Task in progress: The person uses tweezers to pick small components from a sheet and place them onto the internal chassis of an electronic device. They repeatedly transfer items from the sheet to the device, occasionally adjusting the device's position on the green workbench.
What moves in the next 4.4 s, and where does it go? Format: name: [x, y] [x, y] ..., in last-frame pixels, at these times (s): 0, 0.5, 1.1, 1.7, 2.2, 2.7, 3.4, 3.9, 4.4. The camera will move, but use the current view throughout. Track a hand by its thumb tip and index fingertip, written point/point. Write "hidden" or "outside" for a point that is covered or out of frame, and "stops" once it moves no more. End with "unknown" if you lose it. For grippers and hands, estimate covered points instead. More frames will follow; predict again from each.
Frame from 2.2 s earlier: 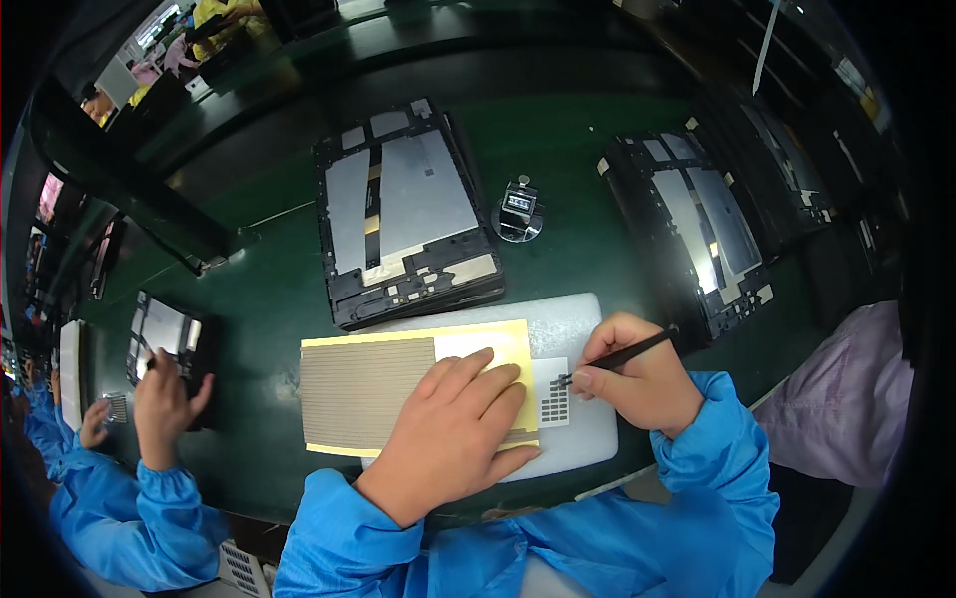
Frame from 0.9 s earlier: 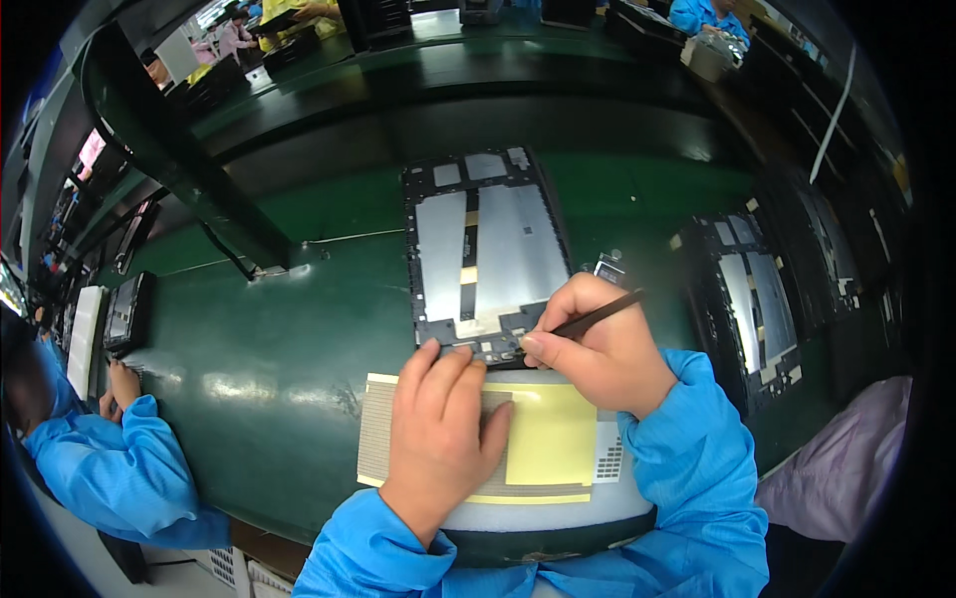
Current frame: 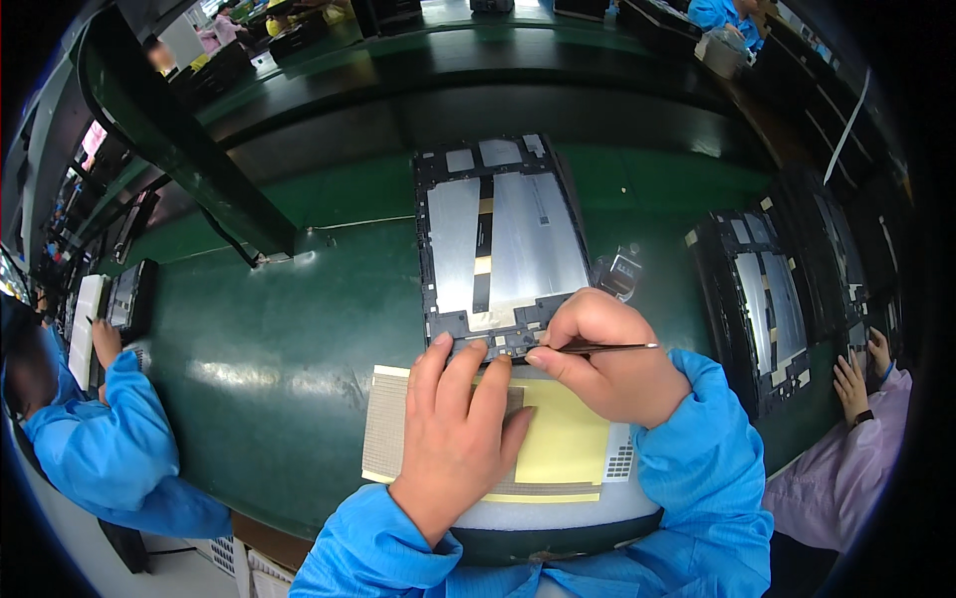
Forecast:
black tweezers: [592, 348] [597, 336] [598, 349] [599, 358] [598, 353] [599, 353] [599, 341] [597, 342] [660, 357]
right hand: [537, 358]/[555, 345] [539, 359]/[554, 345] [542, 370]/[557, 356] [544, 372]/[556, 357] [543, 368]/[556, 354] [541, 367]/[556, 355] [542, 360]/[556, 346] [542, 359]/[554, 348] [595, 382]/[613, 365]

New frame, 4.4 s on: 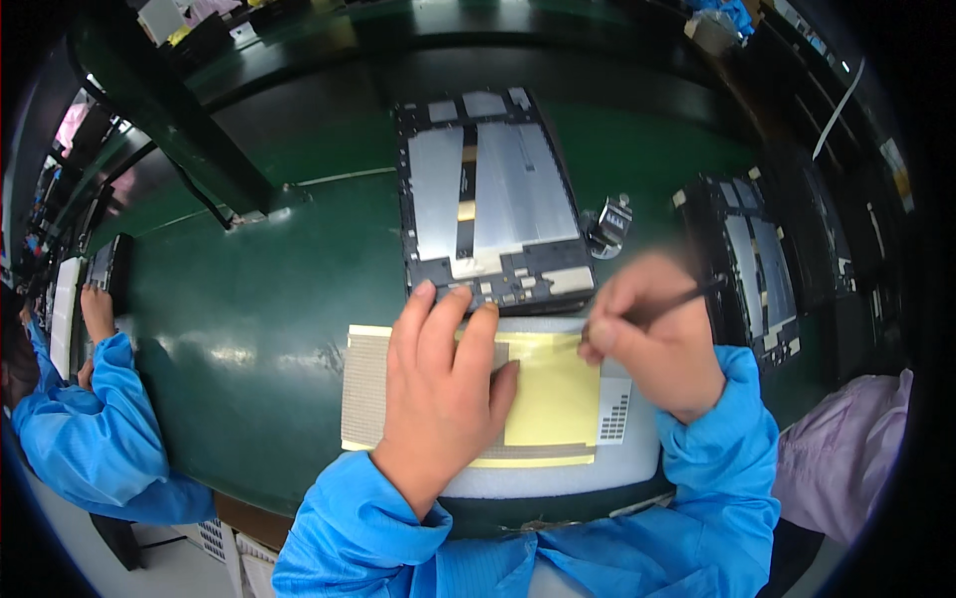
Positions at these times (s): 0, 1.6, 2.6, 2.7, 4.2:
black tweezers: [657, 308] [570, 259] [639, 413] [639, 412] [604, 266]
left hand: [496, 368]/[489, 306] [489, 367]/[467, 302] unknown
right hand: [589, 333]/[607, 316] [507, 288]/[526, 274] [593, 438]/[610, 424] [593, 437]/[610, 423] [549, 294]/[565, 278]

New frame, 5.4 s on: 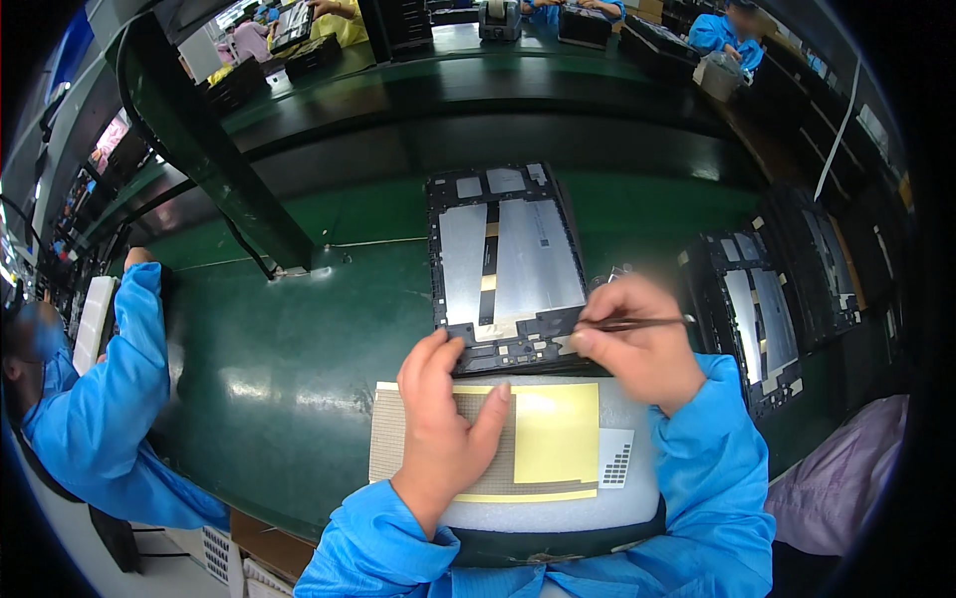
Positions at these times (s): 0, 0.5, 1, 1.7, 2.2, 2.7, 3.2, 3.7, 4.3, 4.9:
black tweezers: [624, 324] [612, 345] [623, 366] [655, 347] [667, 444] [644, 447] [593, 336] [569, 340] [651, 445] [664, 409]
black and silver tablet chassis: [503, 265] [506, 263] [447, 288] [277, 386] stops
left hand: [491, 387]/[455, 339] [471, 350]/[440, 319] [453, 445]/[437, 370] [346, 464]/[323, 451] [582, 494]/[591, 443] [586, 494]/[590, 444] [506, 412]/[500, 369] [513, 415]/[496, 367] [548, 456]/[545, 407] [545, 449]/[542, 402]
right hand: [579, 333]/[591, 322] [583, 323]/[592, 315] [572, 371]/[587, 338] [634, 335]/[612, 338] [626, 467]/[639, 448] [605, 471]/[617, 456] [547, 362]/[561, 350] [523, 361]/[538, 351] [609, 470]/[624, 458] [622, 432]/[638, 422]

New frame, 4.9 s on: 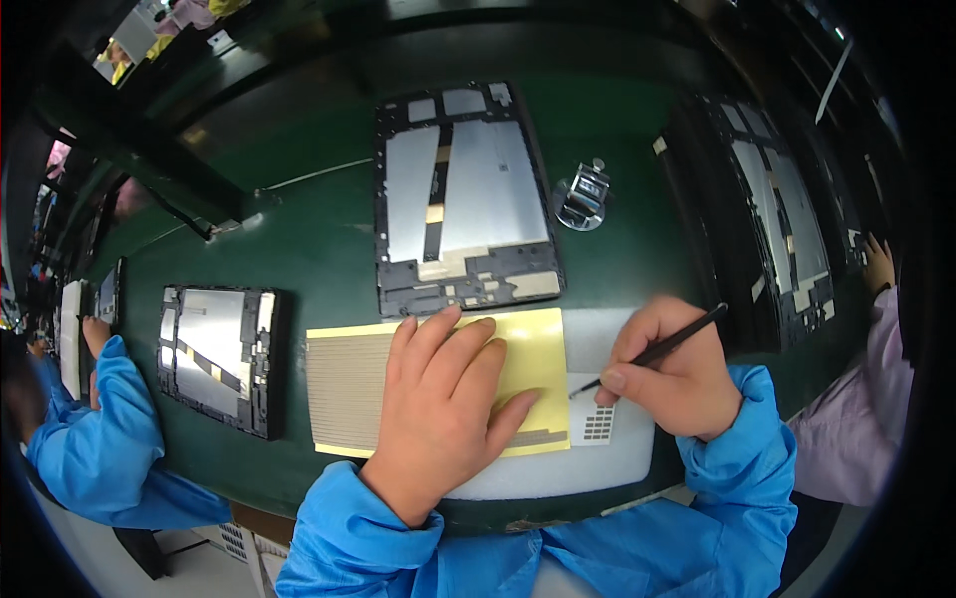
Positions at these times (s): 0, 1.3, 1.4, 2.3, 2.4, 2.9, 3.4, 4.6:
black tweezers: [653, 351] [674, 371] [674, 376] [685, 350] [675, 327] [552, 270] [578, 269] [588, 250]
black and silver tablet chassis: [460, 197] [460, 197] [460, 197] [460, 197] [460, 197] [460, 197] [460, 197] [438, 191]
left hand: [511, 399]/[499, 344] [557, 464]/[576, 406] [557, 462]/[576, 408] [560, 459]/[571, 404] [542, 438]/[551, 387] [475, 368]/[455, 324] [485, 368]/[462, 311] [382, 228]/[389, 230]
right hand: [601, 380]/[621, 368] [631, 389]/[646, 377] [629, 393]/[644, 381] [649, 360]/[665, 351] [629, 339]/[646, 330] [492, 294]/[512, 287] [512, 283]/[531, 268] [546, 237]/[550, 227]

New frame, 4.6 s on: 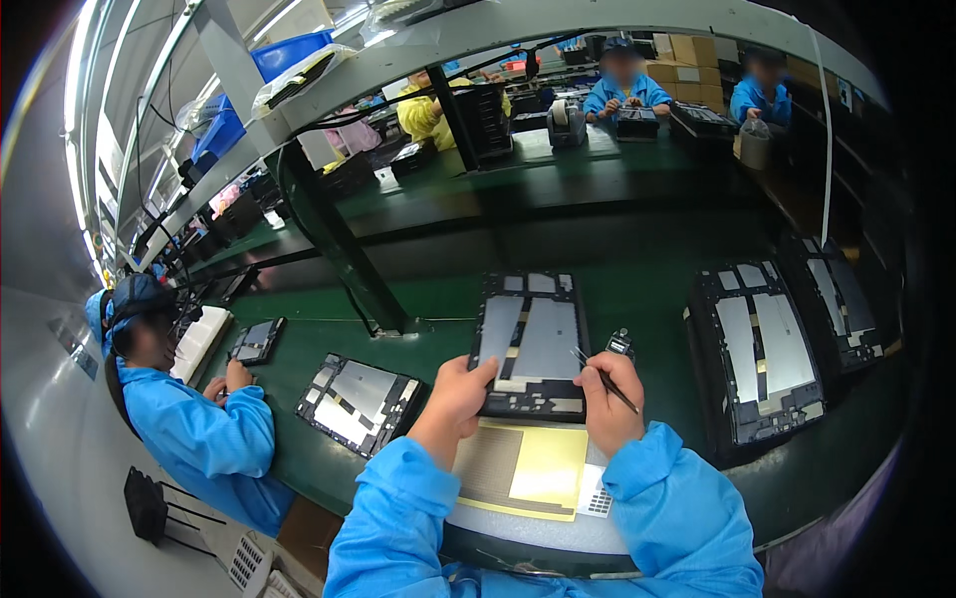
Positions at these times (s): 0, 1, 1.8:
black tweezers: [608, 383] [571, 428] [639, 356]
black and silver tablet chassis: [530, 342] [350, 395] [350, 395]
left hand: [493, 358]/[497, 362] [333, 442]/[296, 423] [559, 538]/[583, 490]
right hand: [582, 373]/[586, 367] [548, 414]/[546, 406] [615, 370]/[625, 338]

